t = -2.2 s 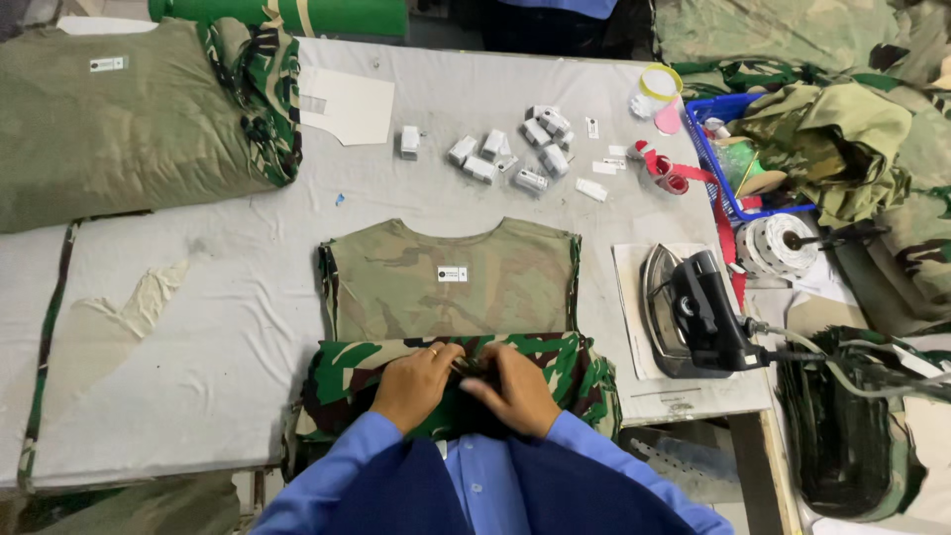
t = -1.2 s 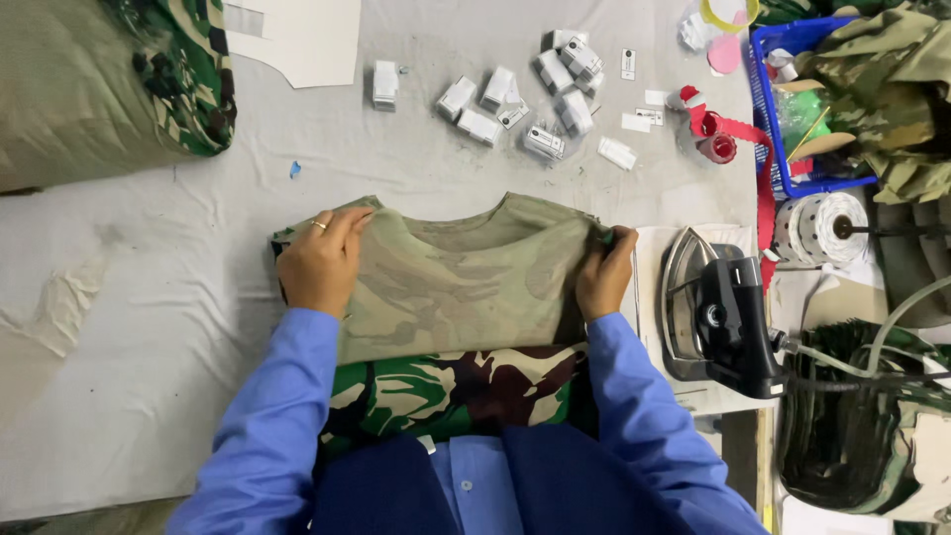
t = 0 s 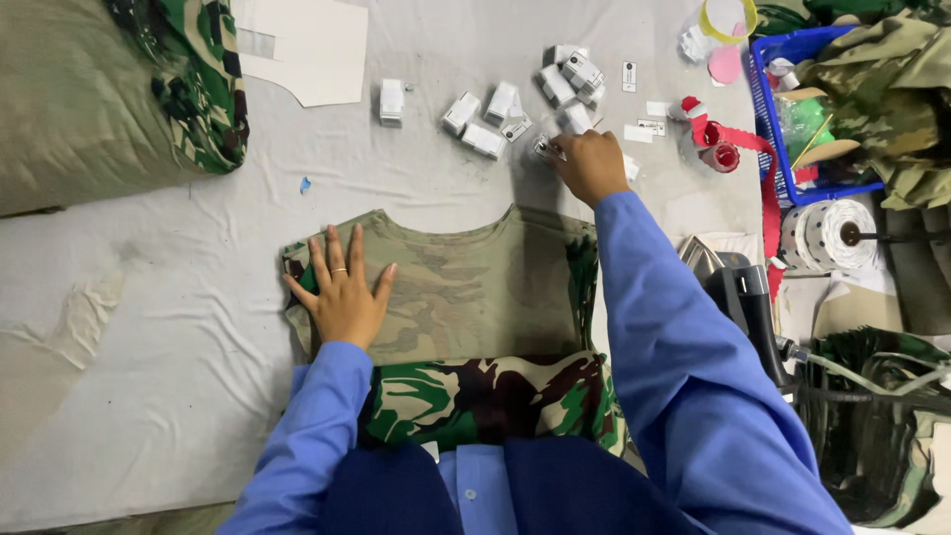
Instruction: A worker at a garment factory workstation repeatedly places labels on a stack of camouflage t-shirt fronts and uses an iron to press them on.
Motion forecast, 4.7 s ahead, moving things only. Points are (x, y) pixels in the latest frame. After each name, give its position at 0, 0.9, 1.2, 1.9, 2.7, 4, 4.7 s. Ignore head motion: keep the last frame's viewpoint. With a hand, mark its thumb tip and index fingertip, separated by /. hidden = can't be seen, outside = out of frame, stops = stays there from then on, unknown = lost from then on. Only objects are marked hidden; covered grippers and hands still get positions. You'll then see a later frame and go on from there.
small white label: (547, 147) (453, 286) stops
left hand: (391, 270)/(358, 230) (390, 269)/(354, 229) (422, 296)/(380, 254) (423, 290)/(386, 249) (419, 287)/(379, 251) (433, 291)/(372, 242) (462, 357)/(451, 346)
right hand: (552, 160)/(556, 147) (454, 279)/(453, 272) (455, 298)/(468, 271) (469, 278)/(472, 261) (527, 194)/(536, 185) (466, 288)/(496, 274) (471, 356)/(456, 344)

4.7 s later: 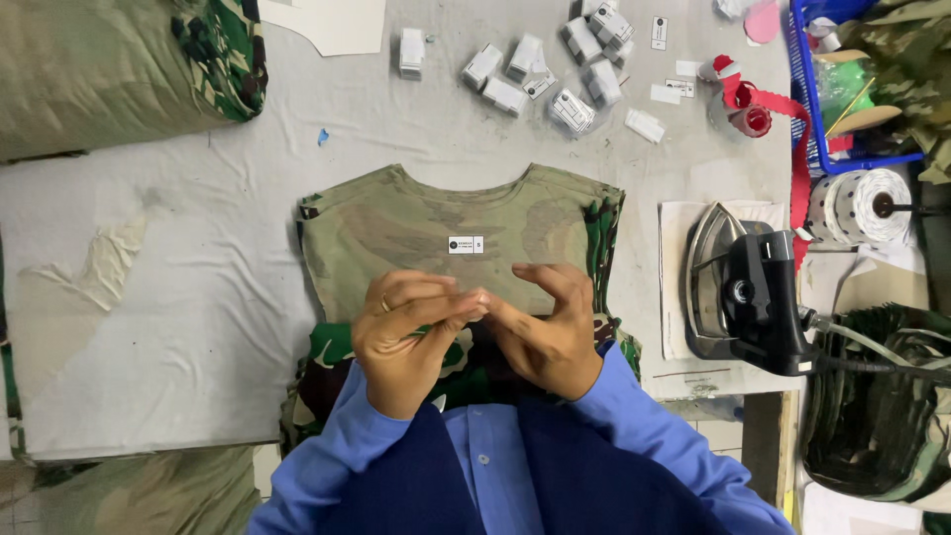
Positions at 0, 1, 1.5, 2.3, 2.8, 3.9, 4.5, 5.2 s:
black steam iron: (746, 290) (746, 290) (719, 277) (688, 273) (730, 284) stops
camouflage t-shirt panel: hidden hidden hidden hidden (474, 356) (471, 369) (459, 360) (459, 256)
left hand: (486, 306)/(475, 293) (490, 324)/(483, 341) (346, 238)/(332, 215) (323, 232)/(327, 211) (490, 387)/(480, 355) (470, 390)/(475, 384) (426, 381)/(411, 358) (379, 210)/(359, 199)
right hand: (493, 310)/(479, 296) (626, 296)/(575, 275) (704, 233)/(721, 221) (669, 217)/(691, 215) (495, 400)/(496, 377) (523, 396)/(518, 389) (491, 375)/(479, 362) (551, 216)/(568, 217)

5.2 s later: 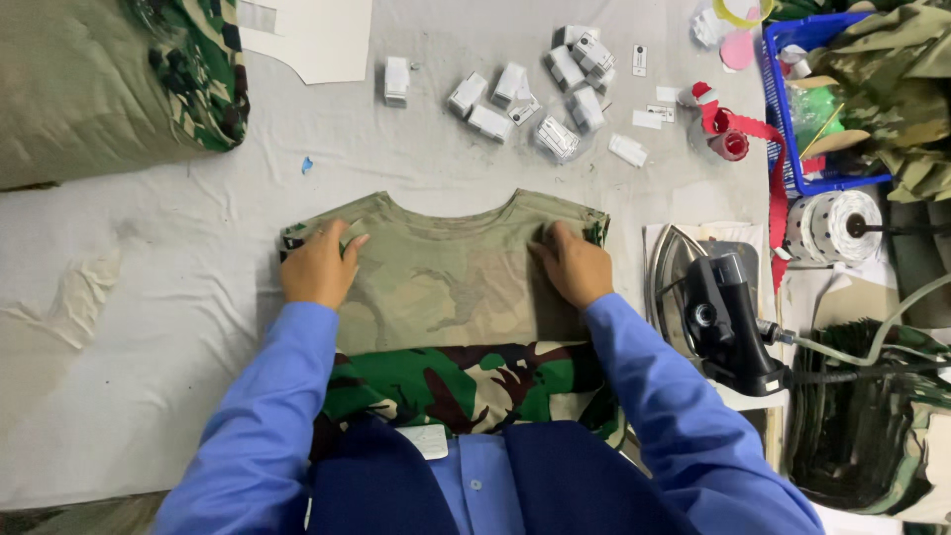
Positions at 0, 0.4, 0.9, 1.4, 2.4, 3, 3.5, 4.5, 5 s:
black steam iron: (710, 312) (710, 312) (710, 312) (710, 312) (710, 312) (710, 312) (710, 312) (456, 274) (663, 282)
small white label: hidden hidden hidden (545, 131) (457, 268) stops
left hand: (364, 239)/(344, 228) (366, 231)/(350, 224) (364, 265)/(323, 223) (423, 295)/(412, 245) (376, 266)/(326, 224) (432, 277)/(369, 223) (431, 278)/(371, 222) (304, 239)/(291, 219) (302, 240)/(290, 224)
right hand: (537, 242)/(554, 242) (585, 227)/(589, 219) (546, 196)/(551, 176) (558, 144)/(563, 142) (474, 278)/(485, 260) (472, 271)/(507, 250) (469, 271)/(506, 253) (416, 291)/(414, 252) (656, 242)/(676, 226)

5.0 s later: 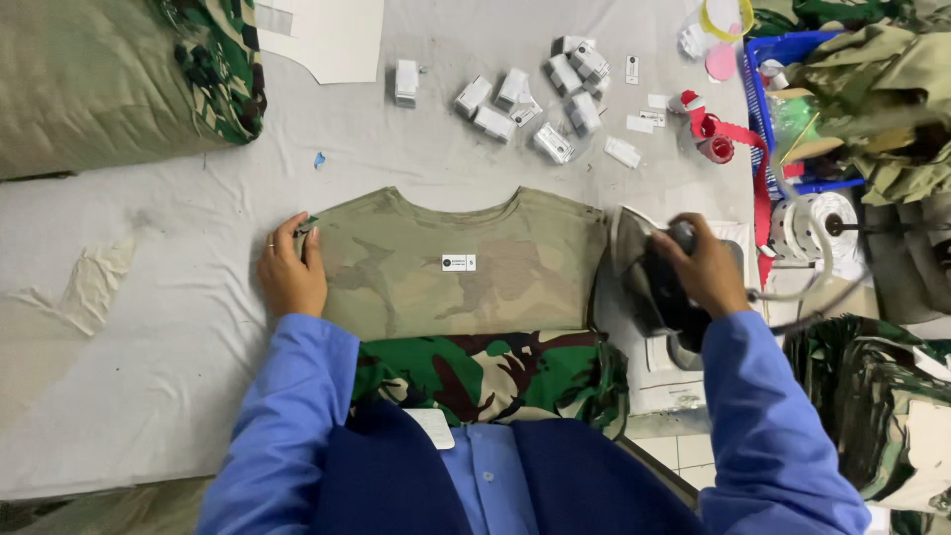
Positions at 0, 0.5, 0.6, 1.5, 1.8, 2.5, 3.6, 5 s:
black steam iron: (658, 279) (706, 295) stops
camouflage t-shirt panel: hidden hidden (466, 385) (478, 388) (474, 383) (462, 276) (453, 270) (453, 270)
small white label: hidden hidden hidden hidden hidden hidden (548, 134) (463, 261)
left hand: (316, 231)/(304, 216) (453, 351)/(445, 333) (490, 419)/(473, 393) (499, 425)/(496, 392) (410, 399)/(418, 400) (369, 252)/(345, 237) (439, 298)/(434, 248) (444, 268)/(405, 225)
right hand: (652, 237)/(671, 223) (485, 417)/(477, 397) (488, 409)/(493, 404) (505, 418)/(533, 409) (558, 407)/(547, 395) (560, 249)/(579, 231) (552, 146)/(555, 138) (473, 264)/(494, 254)

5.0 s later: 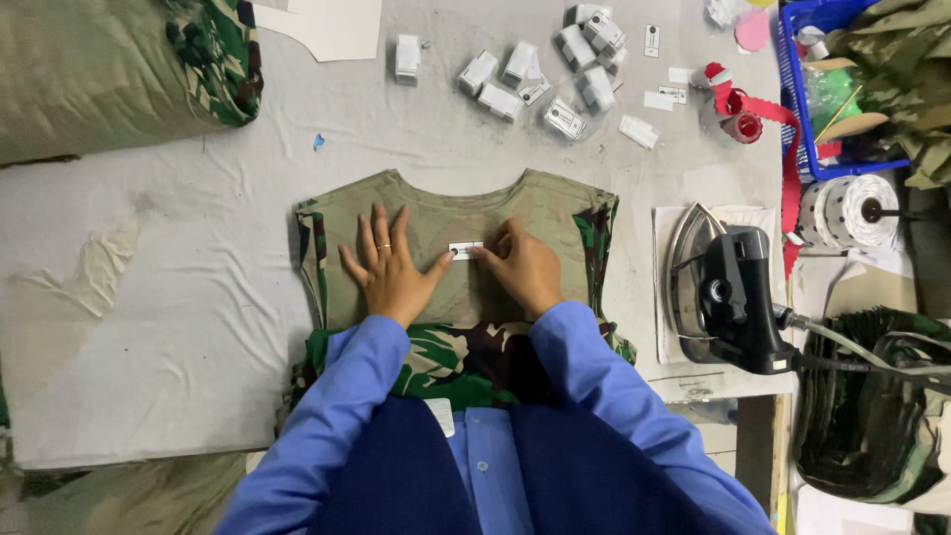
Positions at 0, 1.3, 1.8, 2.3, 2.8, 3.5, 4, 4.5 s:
black steam iron: (724, 291) (720, 289) (459, 252) (676, 255) (727, 284) stops
left hand: (445, 258)/(405, 214) (346, 233)/(320, 207) (326, 223)/(304, 209) (324, 222)/(302, 212) (390, 282)/(378, 271) (482, 403)/(475, 387) (434, 373)/(435, 374) (433, 378)/(439, 371)
right hand: (475, 254)/(498, 244) (736, 248)/(760, 257) (418, 260)/(434, 224) (668, 212)/(694, 207) (503, 382)/(504, 357) (498, 403)/(501, 396) (504, 380)/(525, 376) (497, 417)/(521, 406)

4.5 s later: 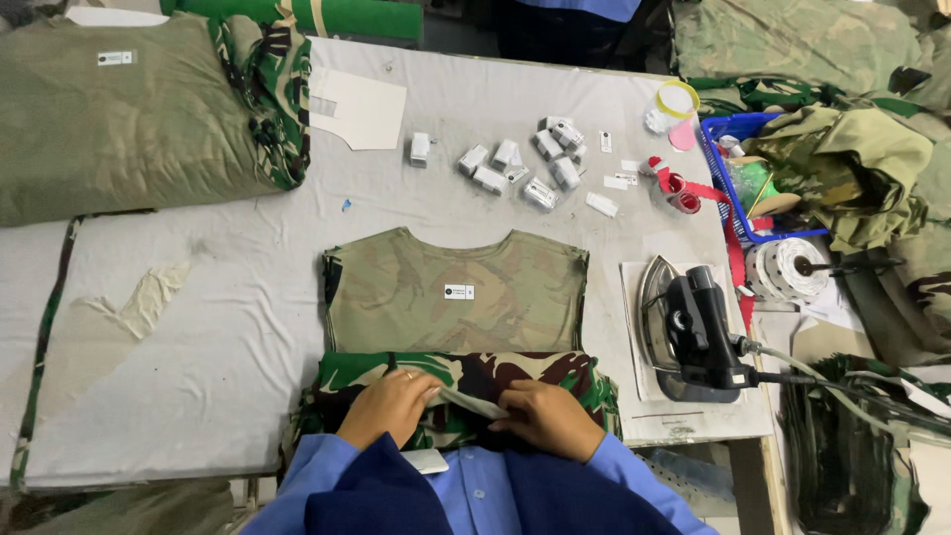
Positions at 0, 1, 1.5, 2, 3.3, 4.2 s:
camouflage t-shirt panel: (467, 398) (455, 304) stops
small white label: hidden hidden hidden (541, 193) (460, 295) (462, 295)
left hand: (434, 390)/(439, 389) (385, 266)/(365, 265) (376, 238)/(378, 204) (427, 282)/(405, 246) (444, 291)/(391, 253) (445, 291)/(397, 251)
right hand: (491, 427)/(512, 417) (531, 273)/(549, 273) (535, 259)/(541, 245) (546, 205)/(545, 195) (472, 293)/(499, 276) (483, 293)/(505, 273)

